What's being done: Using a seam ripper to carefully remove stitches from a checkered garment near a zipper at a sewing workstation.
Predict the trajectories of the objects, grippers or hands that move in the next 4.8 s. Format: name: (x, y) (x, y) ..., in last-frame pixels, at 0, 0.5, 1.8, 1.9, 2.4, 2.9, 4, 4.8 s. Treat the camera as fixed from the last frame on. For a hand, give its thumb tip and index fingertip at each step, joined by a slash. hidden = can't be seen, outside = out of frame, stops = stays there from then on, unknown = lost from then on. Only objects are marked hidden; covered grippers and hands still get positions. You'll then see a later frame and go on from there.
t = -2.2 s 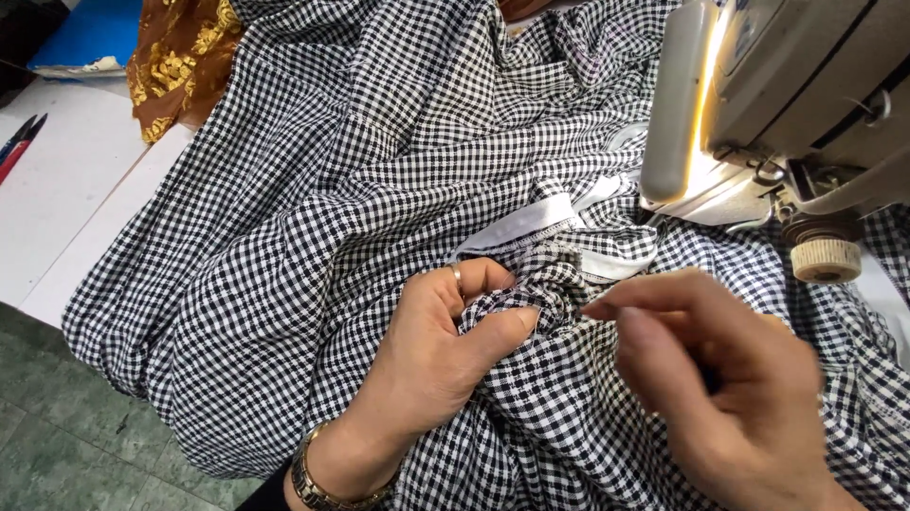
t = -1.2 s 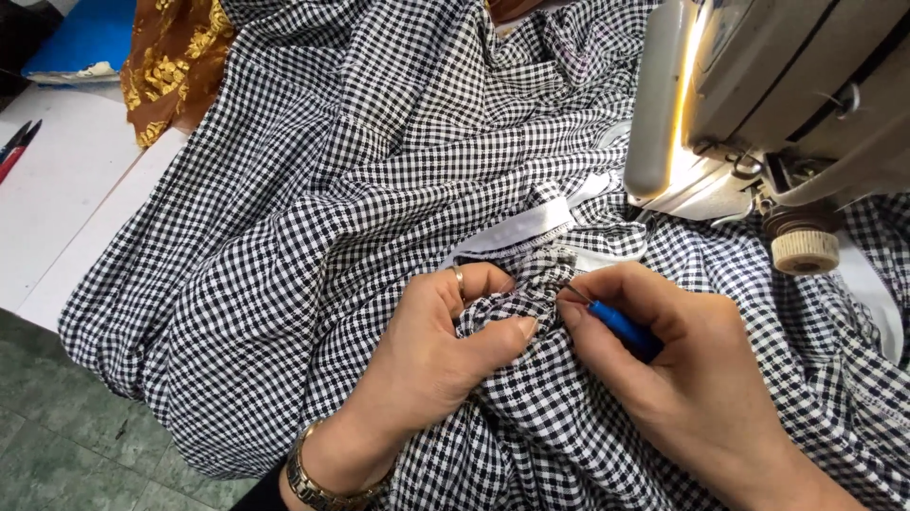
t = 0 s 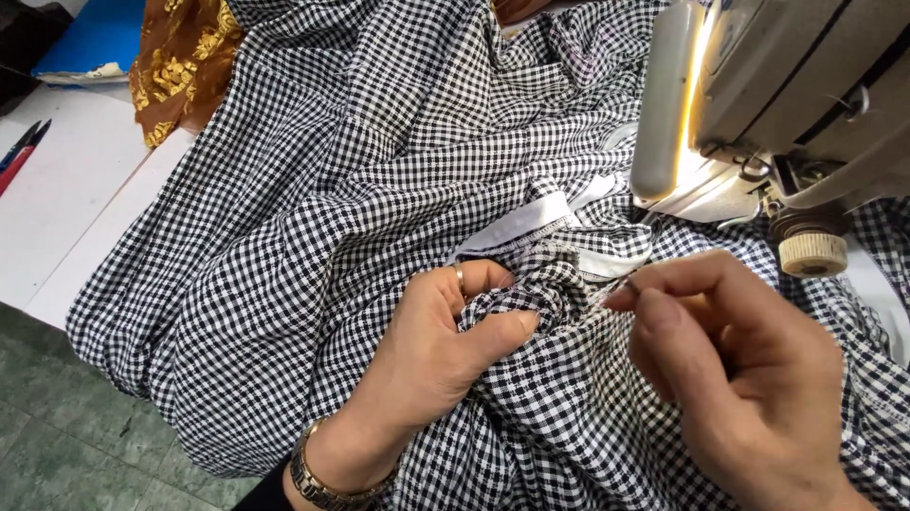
blue seam ripper: (637, 342) (625, 329) (650, 355) (651, 355) (652, 355) (654, 357) (622, 334) (656, 359)
left hand: (538, 317)/(527, 299) (544, 321)/(543, 310) (532, 289)/(513, 319) (533, 291)/(511, 319) (532, 290)/(516, 320) (532, 291)/(512, 320) (552, 325)/(551, 314) (537, 318)/(520, 275)
right hand: (649, 299)/(622, 304) (574, 326)/(575, 324) (585, 325)/(592, 351) (585, 325)/(592, 351) (582, 323)/(582, 344) (584, 323)/(591, 349) (572, 333)/(574, 327) (584, 330)/(589, 349)

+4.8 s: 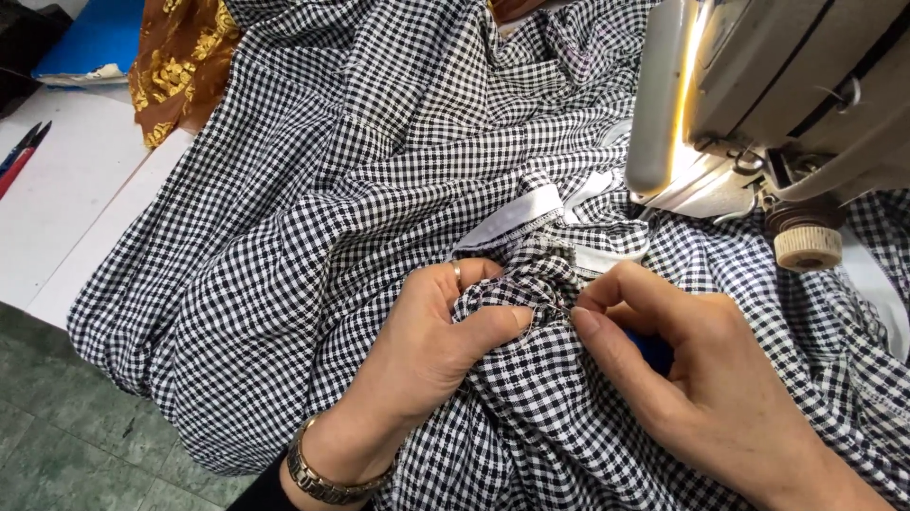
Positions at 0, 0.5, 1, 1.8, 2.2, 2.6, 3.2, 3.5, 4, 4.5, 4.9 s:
blue seam ripper: (648, 348) (645, 347) (622, 328) (645, 344) (645, 343) (644, 343) (644, 345) (633, 336) (616, 322) (626, 312) (625, 316)
left hand: (530, 308)/(515, 268) (528, 308)/(511, 269) (533, 307)/(523, 274) (521, 301)/(512, 314) (522, 299)/(514, 310) (520, 301)/(512, 315) (522, 304)/(528, 291) (530, 309)/(514, 318) (538, 317)/(538, 296) (515, 329)/(537, 298) (509, 320)/(534, 284)
right hand: (578, 321)/(583, 340) (576, 321)/(585, 344) (565, 325)/(568, 317) (569, 321)/(581, 334) (572, 320)/(585, 333) (571, 319)/(585, 337) (569, 320)/(583, 341) (625, 319)/(616, 331) (562, 326)/(567, 314) (574, 310)/(573, 310) (571, 318)/(573, 321)

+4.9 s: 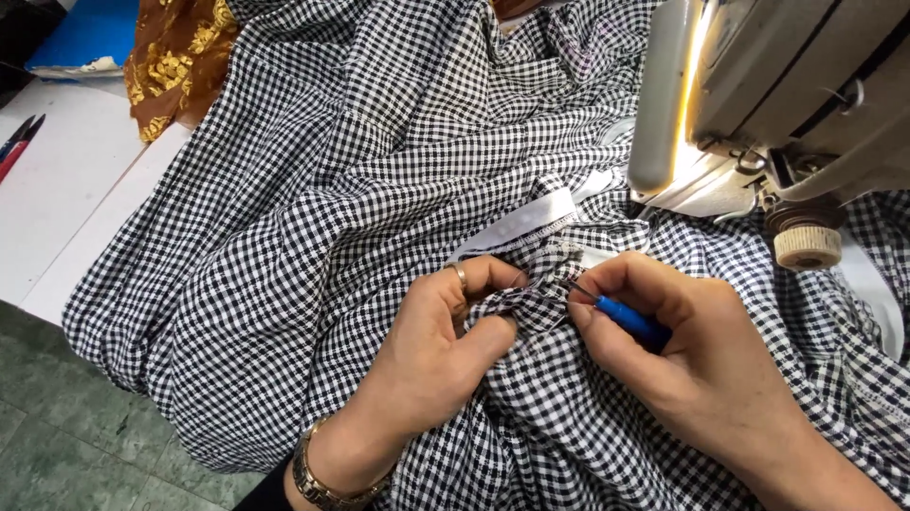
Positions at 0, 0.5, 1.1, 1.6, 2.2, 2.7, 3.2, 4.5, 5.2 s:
blue seam ripper: (627, 318) (628, 321) (623, 333) (644, 323) (621, 323) (630, 314) (632, 285) (638, 296) (644, 297)
black-and-white checkered garment: (434, 240) (434, 240) (436, 246) (435, 245) (435, 244) (434, 248) (433, 207) (447, 198) (452, 198)
left hand: (510, 321)/(536, 285) (542, 313)/(541, 295) (558, 339)/(549, 313) (547, 321)/(534, 304) (547, 325)/(539, 308) (560, 309)/(556, 295) (585, 264)/(573, 260) (583, 270)/(570, 262) (574, 259)/(561, 255)
right hand: (573, 319)/(574, 322) (576, 325)/(578, 329) (568, 343)/(553, 303) (584, 314)/(597, 283) (567, 323)/(577, 335) (584, 308)/(588, 315) (598, 273)/(605, 285) (592, 284)/(594, 292) (600, 274)/(591, 265)

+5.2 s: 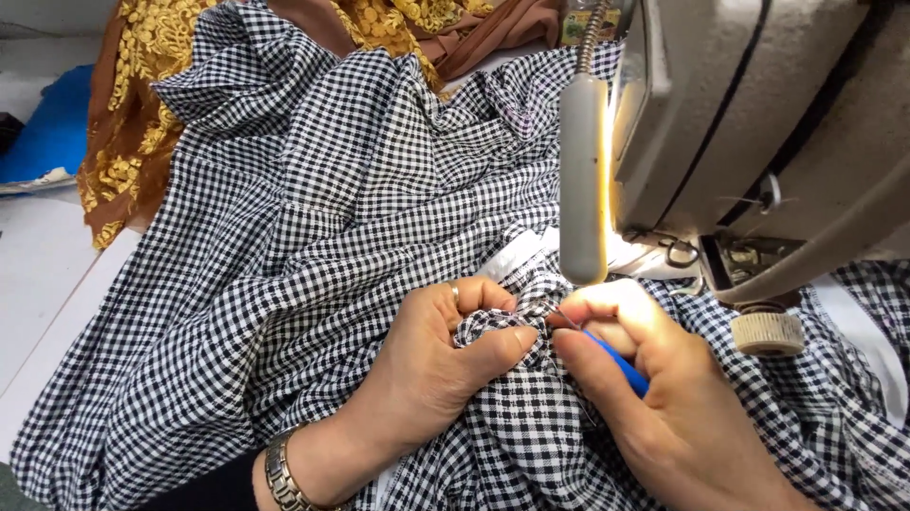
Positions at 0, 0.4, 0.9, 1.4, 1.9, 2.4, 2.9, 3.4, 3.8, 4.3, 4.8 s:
blue seam ripper: (614, 361) (646, 408) (640, 403) (638, 401) (634, 400) (632, 394) (637, 398) (643, 402) stops
right hand: (565, 340)/(557, 328) (582, 361)/(549, 342) (575, 365)/(545, 336) (574, 366)/(545, 336) (573, 370)/(548, 336) (565, 365)/(545, 339) (566, 352)/(543, 339) (569, 357)/(543, 340) (571, 361)/(541, 340) stops

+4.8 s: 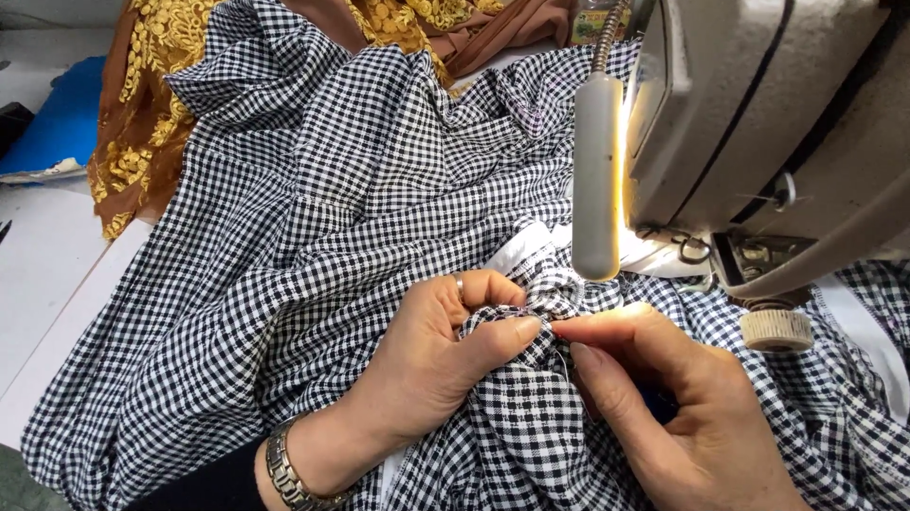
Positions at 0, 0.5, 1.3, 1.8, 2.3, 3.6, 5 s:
blue seam ripper: (657, 397) (653, 391) (626, 354) (614, 362) (618, 361) (612, 375) (626, 363)
left hand: (535, 322)/(532, 321) (542, 332)/(537, 321) (546, 345)/(546, 341) (538, 353)/(545, 347) (543, 354)/(550, 348) (540, 356)/(541, 349) (540, 346)/(526, 328)
right hand: (582, 359)/(552, 338) (586, 354)/(567, 334) (572, 342)/(556, 317) (563, 355)/(554, 343) (565, 350)/(554, 332) (558, 369)/(562, 377) (561, 353)/(549, 339)

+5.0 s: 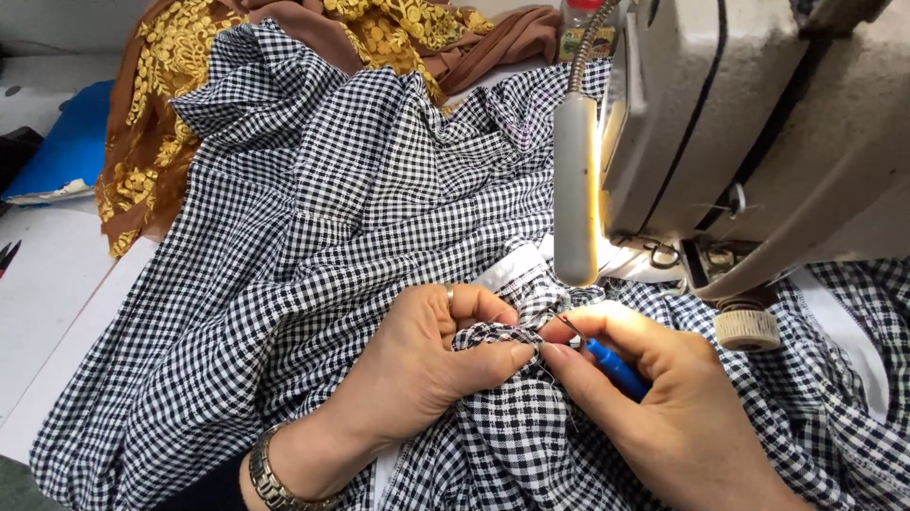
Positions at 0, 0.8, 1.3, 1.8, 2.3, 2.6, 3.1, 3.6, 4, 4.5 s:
blue seam ripper: (613, 366) (601, 369) (597, 367) (634, 418) stops
left hand: (529, 351)/(517, 334) (495, 346)/(518, 351) (530, 339)/(517, 351) (518, 320)/(505, 337) (514, 314)/(516, 343) (513, 318)/(516, 341) (514, 319)/(517, 345) (516, 323)/(518, 352) (514, 332)/(519, 334) (516, 334)/(515, 334)
right hand: (550, 357)/(539, 344) (547, 361)/(543, 364) (544, 360)/(546, 365) (569, 369)/(526, 342) (568, 369)/(532, 342) (566, 371)/(533, 344) stops

